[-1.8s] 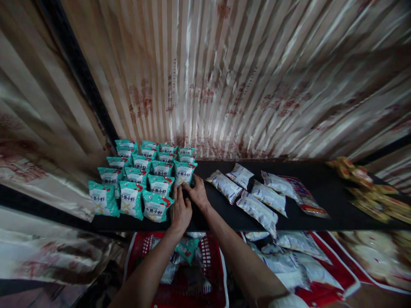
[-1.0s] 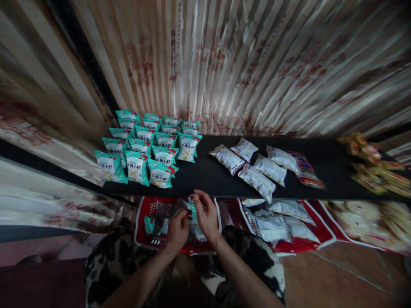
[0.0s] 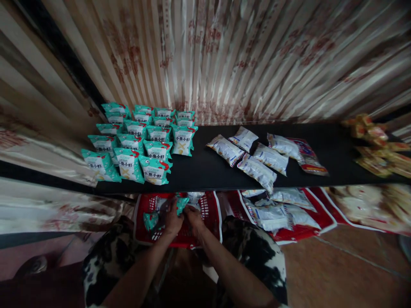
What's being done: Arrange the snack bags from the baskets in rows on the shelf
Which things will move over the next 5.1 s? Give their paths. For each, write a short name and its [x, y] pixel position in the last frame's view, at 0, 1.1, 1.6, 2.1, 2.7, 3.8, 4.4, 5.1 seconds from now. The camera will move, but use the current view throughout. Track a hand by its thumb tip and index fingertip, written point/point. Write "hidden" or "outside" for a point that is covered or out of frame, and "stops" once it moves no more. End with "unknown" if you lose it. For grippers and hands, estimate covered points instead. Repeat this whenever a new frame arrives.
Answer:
teal snack bag: [182, 205] [190, 235] [202, 201] [192, 166] [186, 154] [182, 155] stops
teal snack bag: [151, 221] [151, 221] [151, 221] [151, 221] [151, 221] [151, 221] [152, 215] [172, 208]
left hand: [180, 215]/[177, 199] [180, 231]/[188, 216] [191, 209]/[186, 189] [191, 188]/[187, 170] [187, 178]/[181, 163] [180, 202]/[187, 195] [155, 228]/[159, 217] [160, 213]/[160, 208]
right hand: [183, 209]/[182, 207] [198, 254]/[192, 222] [206, 214]/[205, 197] [194, 177]/[197, 167] [187, 164]/[193, 151] [196, 186]/[198, 176] [173, 232]/[169, 231] [180, 219]/[186, 209]

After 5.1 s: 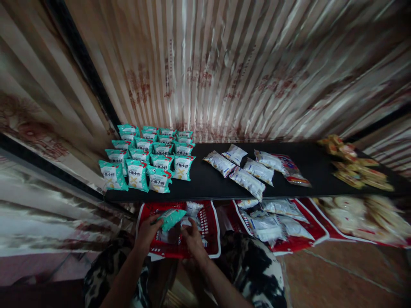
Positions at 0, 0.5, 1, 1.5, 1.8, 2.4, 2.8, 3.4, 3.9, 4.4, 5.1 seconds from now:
teal snack bag: [172, 219] [185, 228] [193, 234] [190, 231] [187, 236] [194, 223] [194, 186] [183, 177] stops
left hand: [162, 219]/[162, 215] [172, 240]/[175, 237] [171, 240]/[178, 239] [191, 242]/[185, 229] [180, 243]/[183, 221] [190, 226]/[184, 197] [186, 219]/[183, 198] [177, 206]/[176, 189] [177, 205]/[176, 189] [179, 203]/[180, 189] [178, 200]/[180, 188]
right hand: [180, 225]/[186, 217] [197, 238]/[192, 230] [203, 238]/[200, 234] [201, 232]/[192, 238] [209, 246]/[209, 233] [200, 235]/[201, 220] [196, 196]/[198, 187] [184, 185]/[187, 178] [186, 185]/[190, 176] [200, 175]/[189, 174] [200, 173]/[190, 173]

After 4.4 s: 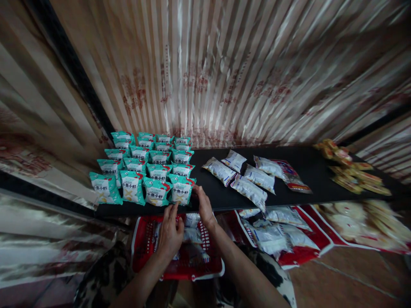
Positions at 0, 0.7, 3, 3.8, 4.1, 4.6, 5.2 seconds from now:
left hand: [178, 219]/[179, 203] [177, 216]/[179, 201] [176, 212]/[182, 203] stops
right hand: [200, 188]/[188, 186] [200, 185]/[189, 184] [200, 150]/[192, 155] [198, 155]/[190, 159] [197, 157]/[189, 159] [198, 162]/[189, 164] [199, 166]/[189, 170]

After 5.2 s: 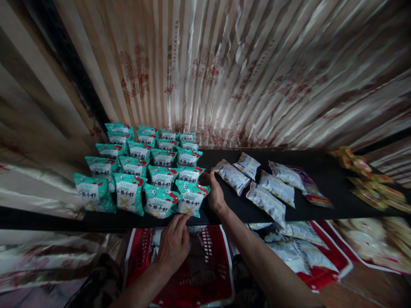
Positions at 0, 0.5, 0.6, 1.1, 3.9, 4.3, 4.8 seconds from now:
left hand: [183, 227]/[191, 216] [180, 235]/[189, 224] [176, 240]/[185, 228] [165, 241]/[166, 225] [192, 256]/[194, 255] [133, 232]/[139, 220] [133, 227]/[135, 211]
right hand: [212, 171]/[198, 174] [216, 189]/[206, 187] [215, 201]/[207, 197] [202, 226]/[198, 214] [191, 267]/[188, 274] [181, 257]/[176, 248] [116, 191]/[119, 180]

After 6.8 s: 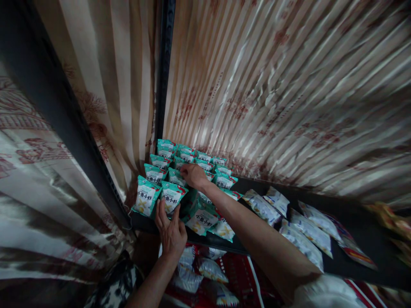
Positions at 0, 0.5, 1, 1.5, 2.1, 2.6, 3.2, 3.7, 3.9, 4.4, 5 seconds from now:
left hand: [175, 221]/[180, 206] [175, 221]/[182, 205] [175, 220]/[182, 204] [175, 219]/[181, 204] [175, 217]/[182, 204] [175, 218]/[181, 205] [177, 223]/[185, 208] [173, 233]/[181, 218] [175, 233]/[182, 218] [176, 233]/[183, 220] [201, 254]/[212, 248]
right hand: [182, 174]/[180, 173] [185, 167]/[188, 161] [184, 170]/[186, 163] [192, 157]/[192, 153] [188, 162]/[186, 150] [187, 159]/[188, 155] [240, 213]/[237, 201] [204, 259]/[201, 237] [201, 256]/[200, 232] [197, 248]/[197, 226] [228, 209]/[219, 198]

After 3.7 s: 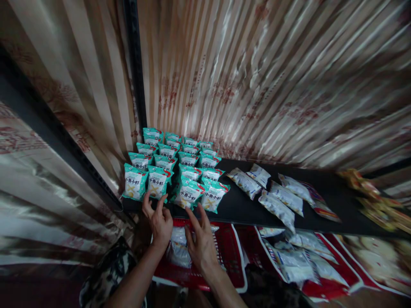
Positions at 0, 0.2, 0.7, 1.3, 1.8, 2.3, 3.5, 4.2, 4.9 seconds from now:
left hand: [161, 209]/[167, 196] [163, 209]/[168, 196] [163, 210]/[169, 198] [186, 223]/[196, 218] [180, 218]/[189, 210] [178, 214]/[187, 209] [179, 211]/[187, 207] stops
right hand: [189, 227]/[185, 210] [187, 226]/[185, 206] [183, 219]/[183, 201] [205, 181]/[197, 173] [185, 173]/[184, 168] [187, 159]/[185, 158] [192, 148]/[189, 143] [189, 152]/[189, 147] [185, 152]/[183, 146]

